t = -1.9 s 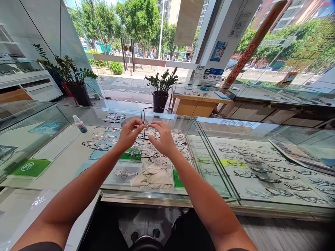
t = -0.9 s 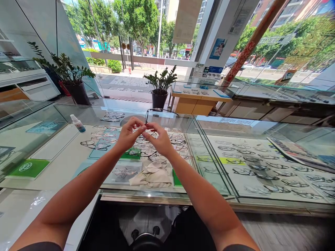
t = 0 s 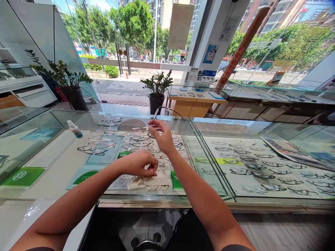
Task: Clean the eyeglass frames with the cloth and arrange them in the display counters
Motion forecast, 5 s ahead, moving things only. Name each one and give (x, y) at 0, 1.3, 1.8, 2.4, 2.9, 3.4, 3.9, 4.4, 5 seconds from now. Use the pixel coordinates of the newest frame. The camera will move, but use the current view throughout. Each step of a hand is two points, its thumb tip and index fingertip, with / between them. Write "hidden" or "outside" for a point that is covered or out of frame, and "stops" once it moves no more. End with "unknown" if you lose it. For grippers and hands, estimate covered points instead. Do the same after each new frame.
black thin-rimmed eyeglasses: (153, 123) (155, 124) (155, 125) (154, 125) (140, 133) (134, 137) (134, 137) (134, 137) (146, 132)
beige cleaning cloth: (149, 180) (36, 122) (61, 137) (111, 128) (121, 136) hidden hidden hidden hidden
small spray bottle: (75, 130) (75, 130) (76, 129) (102, 121) (120, 131) (124, 131) (124, 131) (125, 131) (131, 135)
left hand: (154, 176)/(151, 173) (59, 113)/(54, 121) (87, 130)/(76, 129) (112, 127)/(108, 121) (118, 119)/(127, 132) (127, 123)/(130, 133) (128, 123)/(129, 133) (128, 123)/(131, 133) (138, 131)/(134, 139)
right hand: (148, 127)/(149, 123) (150, 127)/(150, 123) (149, 128)/(150, 124) (147, 129)/(148, 125) (138, 138)/(136, 135) (134, 142)/(131, 140) (134, 143)/(130, 140) (135, 142)/(130, 140) (143, 131)/(139, 130)

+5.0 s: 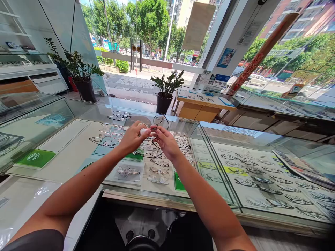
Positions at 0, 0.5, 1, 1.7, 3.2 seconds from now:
small spray bottle: (143, 132) (140, 130) (127, 123) hidden (87, 115)
left hand: (151, 128)/(145, 136) (146, 124)/(144, 135) (118, 104)/(130, 124) unknown

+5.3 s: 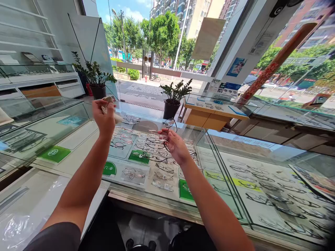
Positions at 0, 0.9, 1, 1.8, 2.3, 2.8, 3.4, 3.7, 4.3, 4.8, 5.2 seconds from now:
black thin-rimmed eyeglasses: (167, 134) (165, 133) (165, 133) (163, 134) (165, 134) (163, 136) (159, 137) (158, 138) stops
beige cleaning cloth: (109, 107) (150, 144) (151, 144) (154, 140) (155, 140) (154, 140) (147, 134) (146, 134) (148, 135) stops
left hand: (114, 103)/(106, 104) (163, 141)/(153, 137) (163, 141)/(154, 137) (162, 136)/(153, 136) (162, 138)/(154, 136) (163, 141)/(153, 135) (158, 135)/(147, 128) (157, 135)/(147, 128) (158, 136)/(148, 130) stops
right hand: (168, 132)/(162, 130) (165, 134)/(160, 133) (165, 134)/(159, 132) (163, 136)/(156, 134) (168, 132)/(161, 132) (163, 135)/(156, 135) (162, 137)/(157, 144) (161, 138)/(158, 148) (158, 141)/(156, 150) (155, 143)/(155, 153) (157, 141)/(156, 151)

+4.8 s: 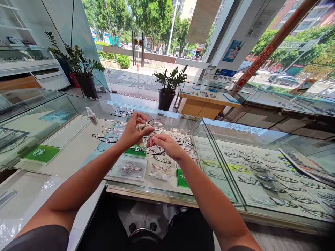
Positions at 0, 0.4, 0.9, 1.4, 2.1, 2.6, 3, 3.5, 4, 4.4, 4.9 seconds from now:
black thin-rimmed eyeglasses: (151, 134) (152, 133) (156, 132) (158, 130) (170, 124) (164, 126) (164, 126) (162, 125) (160, 125) (157, 128) (156, 126)
beige cleaning cloth: (142, 129) (144, 130) (141, 132) (146, 134) (154, 137) (157, 146) (157, 145) (155, 145) (156, 143) (147, 138) (150, 134)
left hand: (153, 129)/(143, 121) (154, 130)/(145, 122) (147, 116)/(143, 124) (148, 117)/(143, 123) (156, 128)/(153, 132) (163, 138)/(155, 134) (165, 143)/(163, 140) (164, 139)/(161, 139) (157, 127)/(157, 138) (146, 117)/(154, 126) (148, 119)/(148, 124)
right hand: (152, 137)/(152, 147) (154, 134)/(153, 145) (158, 131)/(156, 142) (156, 129)/(154, 139) (170, 121)/(162, 126) (163, 125)/(154, 130) (164, 126)/(155, 130) (162, 126)/(152, 131) (159, 128)/(152, 129) (161, 129)/(155, 135) (162, 127)/(158, 133)

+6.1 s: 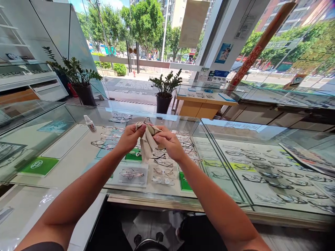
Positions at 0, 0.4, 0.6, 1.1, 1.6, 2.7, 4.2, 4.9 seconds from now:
black thin-rimmed eyeglasses: (152, 131) (168, 128) (167, 128) (160, 124) (153, 128) (180, 68) (184, 65) (178, 67)
beige cleaning cloth: (148, 139) (133, 138) (134, 139) (136, 137) (135, 131) (124, 85) (136, 85) (136, 87)
left hand: (149, 126)/(151, 131) (142, 121)/(139, 125) (148, 130)/(138, 134) (147, 129)/(144, 132) (148, 131)/(142, 128) (166, 79)/(138, 44) (169, 75)/(154, 49) (171, 81)/(153, 54)
right hand: (152, 136)/(150, 142) (170, 123)/(165, 131) (170, 123)/(166, 130) (168, 126)/(165, 134) (164, 130)/(162, 139) (196, 97)/(242, 33) (204, 82)/(214, 54) (199, 86)/(205, 59)

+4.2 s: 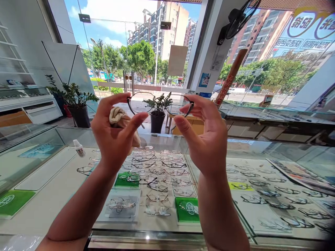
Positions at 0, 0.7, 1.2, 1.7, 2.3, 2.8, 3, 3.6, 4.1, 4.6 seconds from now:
black thin-rimmed eyeglasses: (160, 105) (155, 106) (158, 106) (155, 104) (152, 104) (149, 103) (151, 103) (155, 105) (156, 105) (157, 106)
beige cleaning cloth: (120, 121) (120, 123) (123, 122) (123, 120) (122, 122) (121, 125) (122, 124) (127, 124) stops
left hand: (148, 113)/(136, 93) (150, 117)/(135, 97) (151, 120)/(135, 97) (150, 116)/(129, 95) (148, 116)/(120, 94) (143, 115)/(115, 93) (145, 114)/(117, 92) (148, 116)/(123, 94) (148, 114)/(127, 94) (153, 116)/(131, 94)
right hand: (177, 117)/(182, 97) (174, 119)/(177, 98) (175, 118)/(179, 98) (173, 117)/(177, 95) (167, 117)/(174, 92) (183, 114)/(178, 96) (186, 112)/(180, 97) (189, 109)/(181, 95) (190, 108)/(184, 92) (189, 107)/(181, 101)

